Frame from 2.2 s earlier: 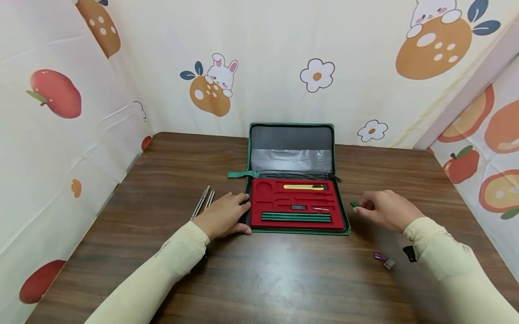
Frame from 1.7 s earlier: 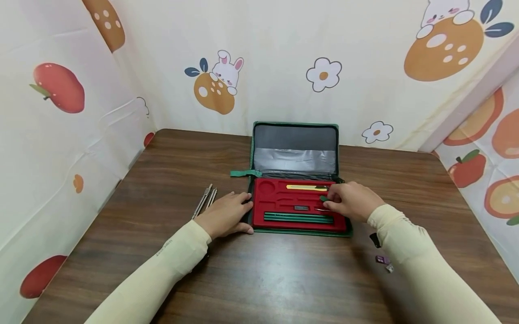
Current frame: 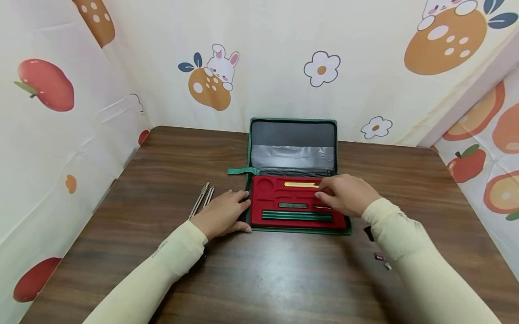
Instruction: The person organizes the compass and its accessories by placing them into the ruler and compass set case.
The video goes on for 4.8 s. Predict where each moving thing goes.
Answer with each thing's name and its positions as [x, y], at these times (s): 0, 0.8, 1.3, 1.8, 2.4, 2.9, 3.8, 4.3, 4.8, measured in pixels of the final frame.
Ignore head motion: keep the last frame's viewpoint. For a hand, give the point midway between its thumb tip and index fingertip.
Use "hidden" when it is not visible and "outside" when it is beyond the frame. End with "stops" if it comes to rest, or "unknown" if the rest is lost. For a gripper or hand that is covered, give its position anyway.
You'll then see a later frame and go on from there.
purple pencil sharpener: [379, 257] [379, 257] [380, 258] [379, 254] [366, 237] [351, 235] [277, 188] [264, 181] [263, 184]
right hand: [319, 196] [388, 250] [383, 261] [379, 258] [371, 245] [351, 243] [276, 194] [264, 185] [263, 188]

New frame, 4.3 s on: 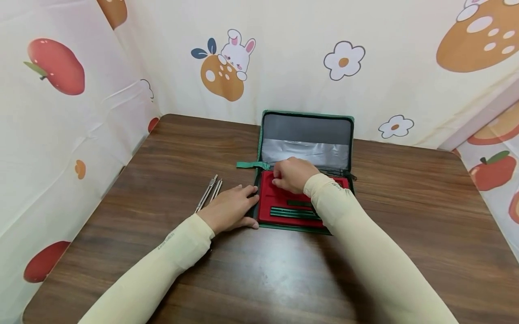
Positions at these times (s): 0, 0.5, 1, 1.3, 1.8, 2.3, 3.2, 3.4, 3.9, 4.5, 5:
silver pencil sharpener: [405, 274] [405, 274] [405, 274] [405, 274] [405, 274] [405, 274] [407, 270] [406, 268] [367, 225] [323, 184] [299, 178]
right hand: [275, 182] [274, 185] [286, 182] [324, 186] [376, 220] [401, 260] [402, 275] [401, 273] [370, 233] [321, 189] [296, 180]

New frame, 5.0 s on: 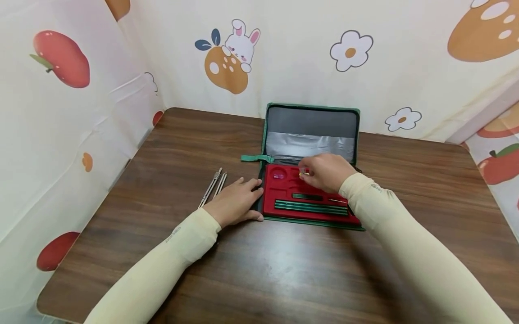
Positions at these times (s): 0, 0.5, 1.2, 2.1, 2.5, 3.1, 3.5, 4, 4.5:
silver drafting compass: [211, 187] [211, 187] [211, 187] [211, 187] [211, 187] [203, 196] [203, 193] [208, 188] [224, 168]
right hand: [301, 174] [294, 175] [297, 173] [261, 167] [221, 174] [207, 182] [210, 185] [217, 183] [237, 164]

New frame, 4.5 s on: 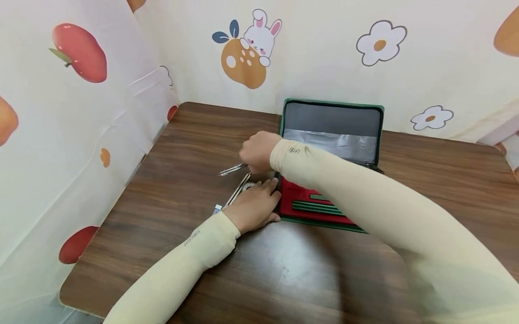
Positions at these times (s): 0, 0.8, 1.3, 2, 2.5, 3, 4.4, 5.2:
silver drafting compass: [241, 167] [322, 175] [342, 182] [338, 182] [338, 184] [334, 185] [340, 186] [340, 186]
right hand: [254, 163] [335, 177] [354, 185] [345, 186] [346, 188] [333, 191] [387, 197] [385, 201]

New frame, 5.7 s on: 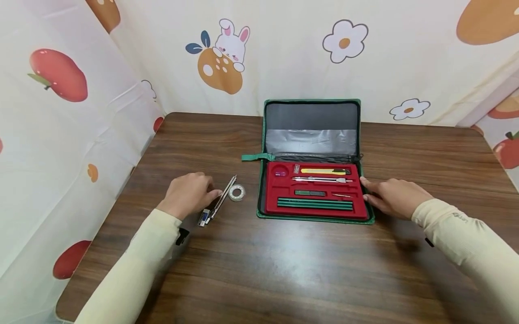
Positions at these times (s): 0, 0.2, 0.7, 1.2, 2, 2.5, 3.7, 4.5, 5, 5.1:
silver drafting compass: [222, 197] [223, 197] [221, 193] [223, 190] [240, 173] [267, 176] [301, 176] [330, 166] [331, 181] [332, 182]
left hand: [214, 194] [218, 203] [212, 203] [210, 202] [225, 185] [252, 182] [288, 178] [316, 174] [318, 188] [321, 189]

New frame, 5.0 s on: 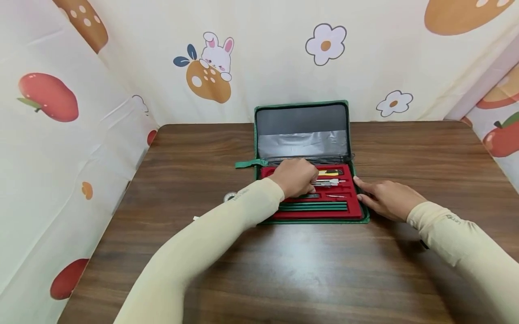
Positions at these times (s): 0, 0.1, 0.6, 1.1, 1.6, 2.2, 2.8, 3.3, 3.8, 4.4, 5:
silver drafting compass: [316, 184] [318, 184] [328, 185] [325, 189] [322, 190] [323, 189] [328, 187] [325, 189] [322, 189] stops
left hand: [312, 190] [315, 191] [326, 192] [322, 191] [314, 190] [315, 190] [320, 187] [320, 187] [314, 189] [246, 189] [234, 199]

